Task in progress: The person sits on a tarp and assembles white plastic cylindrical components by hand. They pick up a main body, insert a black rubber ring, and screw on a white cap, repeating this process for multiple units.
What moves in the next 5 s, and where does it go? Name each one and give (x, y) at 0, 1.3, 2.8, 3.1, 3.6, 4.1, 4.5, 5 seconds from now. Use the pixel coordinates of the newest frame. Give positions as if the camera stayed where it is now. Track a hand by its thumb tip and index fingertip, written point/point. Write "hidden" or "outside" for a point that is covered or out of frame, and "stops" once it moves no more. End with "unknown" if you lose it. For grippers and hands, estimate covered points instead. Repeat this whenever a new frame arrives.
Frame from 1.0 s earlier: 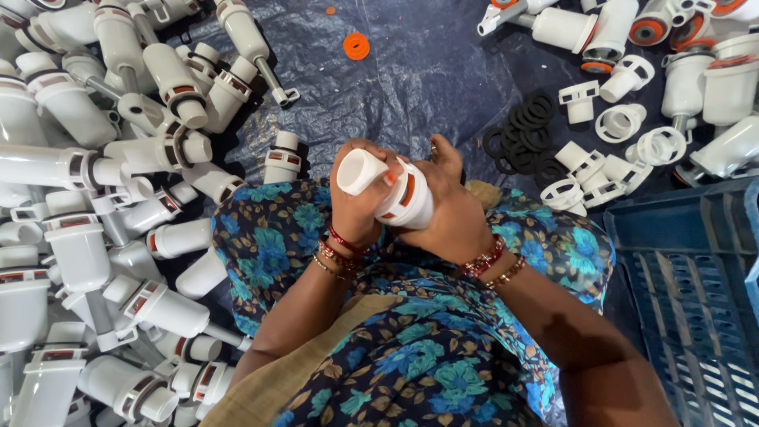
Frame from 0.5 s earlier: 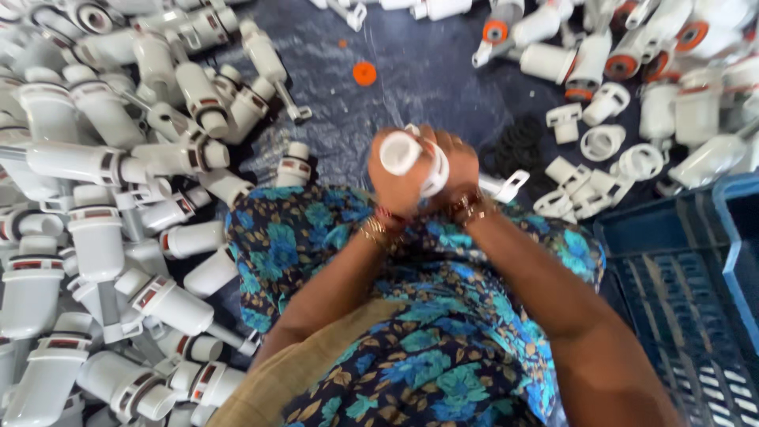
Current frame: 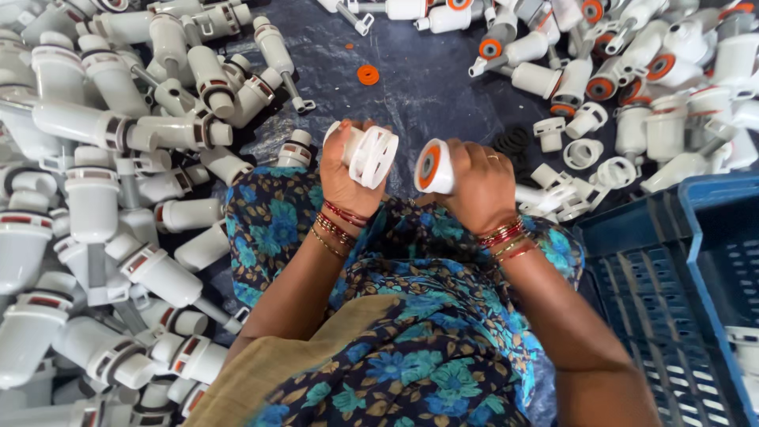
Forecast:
white slotted cap with threaded spout: (365, 154) (372, 152) (422, 143) (418, 133) (413, 120) (415, 122) (422, 127) (423, 145)
white cylindrical valve body with orange seal: (448, 170) (397, 140) (416, 96) (416, 94) (427, 89) (430, 92) (428, 90) (425, 100)
left hand: (339, 129)/(356, 125) (354, 132)/(372, 132) (419, 135)/(420, 127) (405, 126)/(411, 121) (414, 127)/(406, 107) (414, 126)/(409, 113) (419, 139)/(416, 115) (432, 173)/(418, 125)
right hand: (434, 193)/(453, 142) (405, 134)/(403, 132) (431, 131)/(434, 122) (433, 132)/(435, 122) (435, 172)/(439, 166) (528, 151)/(537, 151) (428, 138)/(435, 116) (433, 140)/(435, 123)

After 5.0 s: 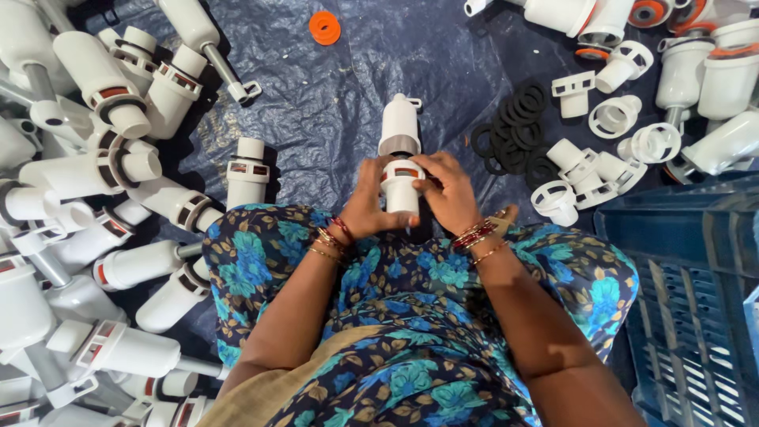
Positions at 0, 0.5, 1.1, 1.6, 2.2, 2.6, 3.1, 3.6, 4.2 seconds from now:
white slotted cap with threaded spout: (402, 186) (340, 162) (340, 168) (343, 170) (352, 175) (353, 175) (349, 179) (373, 177) (365, 178)
white cylindrical valve body with orange seal: (400, 127) (421, 165) (392, 182) (389, 188) (393, 196) (395, 194) (387, 201) (400, 210) (398, 197)
left hand: (416, 221)/(393, 157) (299, 146)/(357, 143) (339, 160)/(357, 154) (349, 163)/(356, 151) (367, 173)/(377, 160) (370, 176)/(373, 157) (360, 172)/(365, 163) (392, 195)/(392, 166) (381, 179)/(366, 153)
right hand: (414, 180)/(414, 157) (436, 194)/(430, 145) (396, 204)/(391, 153) (392, 206)/(388, 157) (382, 215)/(380, 162) (376, 219)/(381, 167) (377, 227)/(376, 166) (382, 243)/(375, 187) (387, 225)/(385, 163)

